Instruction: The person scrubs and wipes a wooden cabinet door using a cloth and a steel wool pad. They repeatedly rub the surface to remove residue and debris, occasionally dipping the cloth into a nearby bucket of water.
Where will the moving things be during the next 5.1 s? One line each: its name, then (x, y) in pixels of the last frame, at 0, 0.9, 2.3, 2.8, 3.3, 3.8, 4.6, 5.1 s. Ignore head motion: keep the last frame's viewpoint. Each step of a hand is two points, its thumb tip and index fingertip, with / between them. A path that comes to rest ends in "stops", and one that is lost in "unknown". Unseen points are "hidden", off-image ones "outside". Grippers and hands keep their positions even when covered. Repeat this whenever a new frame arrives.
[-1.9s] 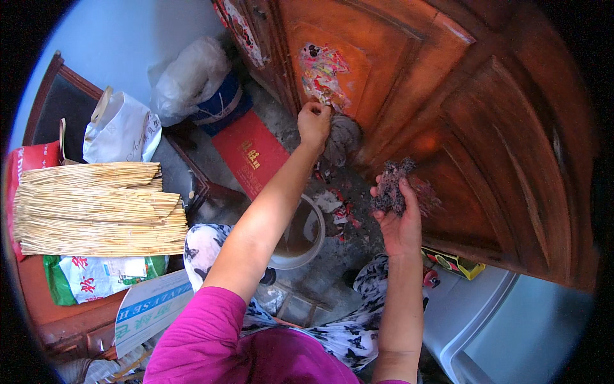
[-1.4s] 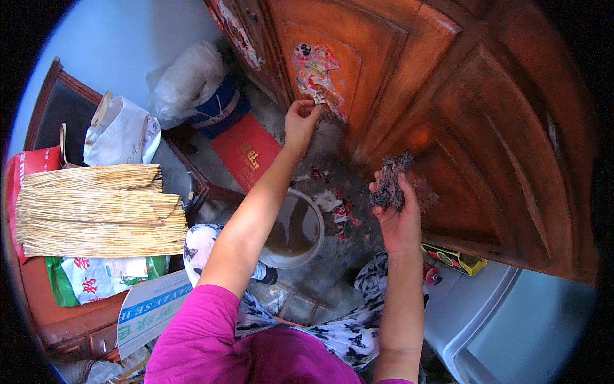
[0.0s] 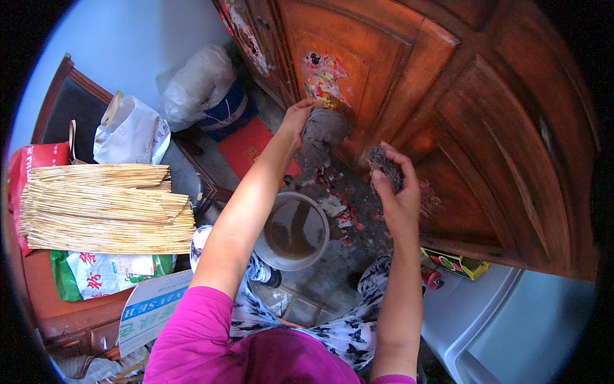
grey cloth: (323, 134) (322, 136) (337, 138) (337, 141) (345, 139) (347, 139) (335, 128) (341, 133)
steel wool pad: (385, 168) (372, 148) (373, 154) stops
left hand: (319, 104)/(322, 102) (322, 102)/(323, 103) (333, 110)/(325, 95) (333, 107)/(322, 93) (341, 97)/(330, 93) (339, 97)/(327, 97) (328, 86)/(317, 82) (336, 89)/(325, 83)
right hand: (379, 171)/(385, 156) (375, 161)/(393, 118) stops

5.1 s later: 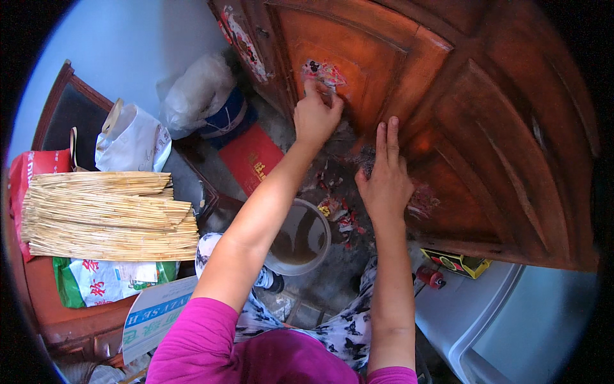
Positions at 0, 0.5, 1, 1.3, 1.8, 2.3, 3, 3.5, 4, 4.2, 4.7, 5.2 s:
grey cloth: (339, 137) (333, 130) (337, 133) (332, 136) (337, 145) (343, 143) (336, 145) (335, 147) (337, 156) (337, 159) (290, 169) (292, 165)
steel wool pad: (366, 159) (365, 159) (367, 159) (366, 160) (365, 160) (368, 161) (365, 160) (364, 160) (366, 160) (364, 160) (372, 148) (339, 78)
left hand: (332, 95)/(321, 89) (333, 92)/(318, 82) (333, 92)/(321, 88) (328, 102)/(319, 102) (337, 97)/(341, 103) (338, 97)/(338, 104) (329, 93)/(329, 101) (325, 97)/(319, 101) (337, 112)/(327, 106) (326, 113)/(318, 111) (261, 138)/(292, 133) (277, 147)/(296, 145)
right hand: (368, 170)/(386, 122) (366, 170)/(385, 123) (368, 171)/(388, 123) (366, 170)/(387, 123) (365, 170)/(386, 123) (369, 171)/(388, 124) (365, 171)/(386, 124) (365, 171)/(386, 124) (366, 172)/(387, 124) (365, 172)/(383, 124) (362, 158)/(369, 140) (348, 88)/(336, 78)

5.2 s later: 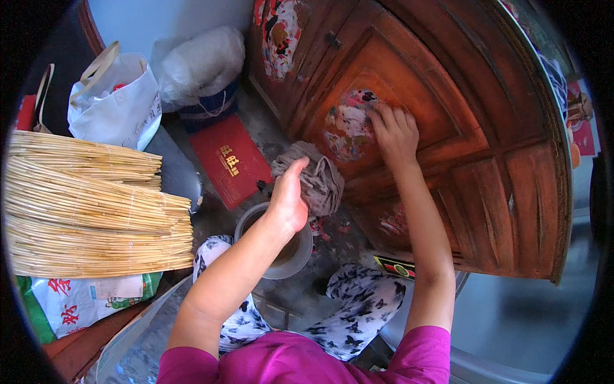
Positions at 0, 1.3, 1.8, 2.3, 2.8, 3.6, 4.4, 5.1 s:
grey cloth: (313, 178) (304, 176) (297, 172) (283, 168) (280, 163) (286, 164) (292, 165) (285, 166)
steel wool pad: (375, 111) (360, 101) (350, 99) (373, 123) (345, 152) (345, 139) (335, 173) (286, 224)
left hand: (304, 158)/(318, 158) (296, 154)/(309, 153) (285, 154)/(297, 151) (268, 151)/(278, 144) (267, 148)/(278, 141) (275, 147)/(284, 140) (277, 148)/(289, 142) (268, 147)/(281, 141)
right hand: (379, 122)/(374, 111) (364, 107)/(355, 92) (356, 103)/(350, 93) (377, 132)/(374, 123) (348, 165)/(343, 155) (346, 150)/(346, 141) (350, 155)/(340, 151) (277, 220)/(282, 218)

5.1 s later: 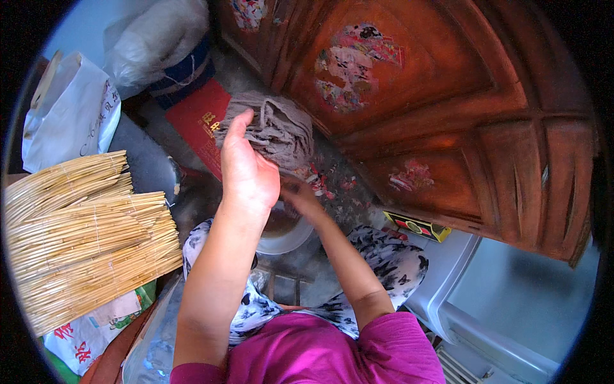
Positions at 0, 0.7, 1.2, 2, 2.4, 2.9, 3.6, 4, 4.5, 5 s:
grey cloth: (272, 130) (269, 131) (265, 129) (267, 120) (266, 124) (273, 126) (261, 121) (258, 118) (261, 118) (268, 120)
steel wool pad: (286, 190) (274, 202) (272, 224) (292, 216) (374, 41) (346, 65) (364, 28) (326, 89) (330, 54) (387, 13)
left hand: (246, 110)/(262, 99) (243, 110)/(260, 98) (239, 109)/(257, 98) (270, 128)/(269, 109) (267, 124)/(266, 105) (274, 122)/(277, 107) (250, 116)/(256, 100) (222, 117)/(243, 92) (217, 112)/(242, 89) (233, 110)/(256, 90)
right hand: (276, 187)/(282, 183) (265, 211)/(278, 192) (280, 234)/(273, 215) (295, 230)/(293, 221) (375, 60)/(373, 34) (354, 81)/(337, 62) (383, 49)/(362, 28) (333, 101)/(322, 88) (336, 66)/(324, 54) (395, 34)/(382, 11)

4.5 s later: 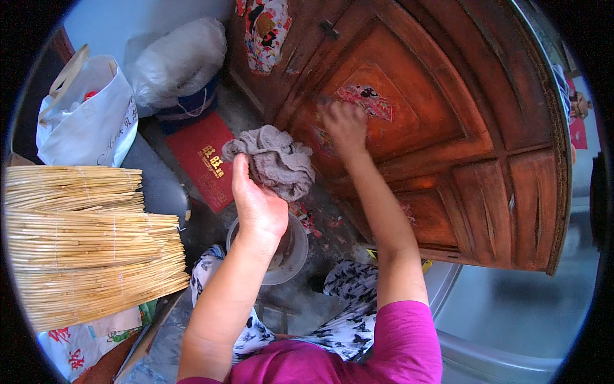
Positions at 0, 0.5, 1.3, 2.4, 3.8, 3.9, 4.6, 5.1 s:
grey cloth: (273, 161) (279, 164) (292, 169) (285, 171) (297, 175) (294, 176) (296, 178) (299, 177)
steel wool pad: (327, 106) (381, 74) (334, 115) (376, 70) (358, 97) (348, 100) (347, 90) (347, 88)
left hand: (237, 152)/(259, 134) (250, 151)/(270, 136) (270, 156)/(285, 144) (254, 153)/(283, 139) (263, 157)/(288, 145) (263, 158)/(288, 145) (273, 158)/(294, 147) (272, 160)/(298, 149)
right hand: (331, 116)/(323, 105) (385, 92)/(378, 73) (340, 134)/(332, 121) (374, 90)/(371, 71) (363, 113)/(352, 98) (353, 121)/(343, 106) (360, 109)/(352, 92) (351, 104)/(343, 90)

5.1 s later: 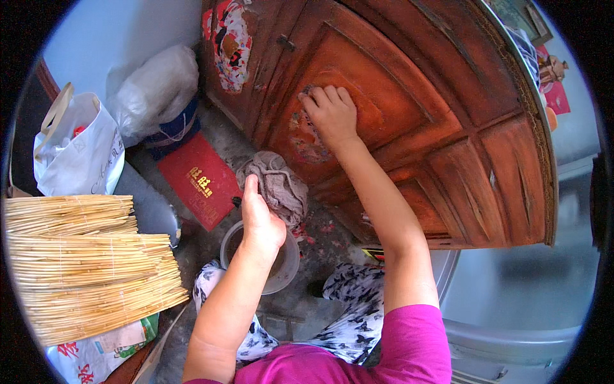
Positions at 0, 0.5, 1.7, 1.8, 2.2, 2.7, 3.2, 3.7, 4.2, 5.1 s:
grey cloth: (275, 186) (273, 186) (271, 187) (277, 186) (275, 182) (264, 187) (266, 187) (258, 186) stops
steel wool pad: (310, 94) (332, 100) (356, 121) (336, 106) (342, 110) (298, 117) (315, 93) (301, 98) (303, 88) (304, 156)
left hand: (248, 173)/(271, 159) (246, 174)/(269, 158) (247, 175)/(266, 161) (247, 175)/(270, 160) (233, 175)/(263, 153) (229, 172)/(253, 159) (234, 173)/(257, 157) (229, 175)/(251, 157) (237, 172)/(254, 158) (231, 173)/(251, 158)
right hand: (316, 109)/(307, 97) (338, 116)/(326, 102) (362, 128)/(351, 115) (340, 119)/(330, 106) (351, 130)/(337, 112) (302, 131)/(293, 119) (323, 113)/(312, 96) (308, 118)/(301, 103) (309, 109)/(301, 95) (303, 166)/(296, 156)

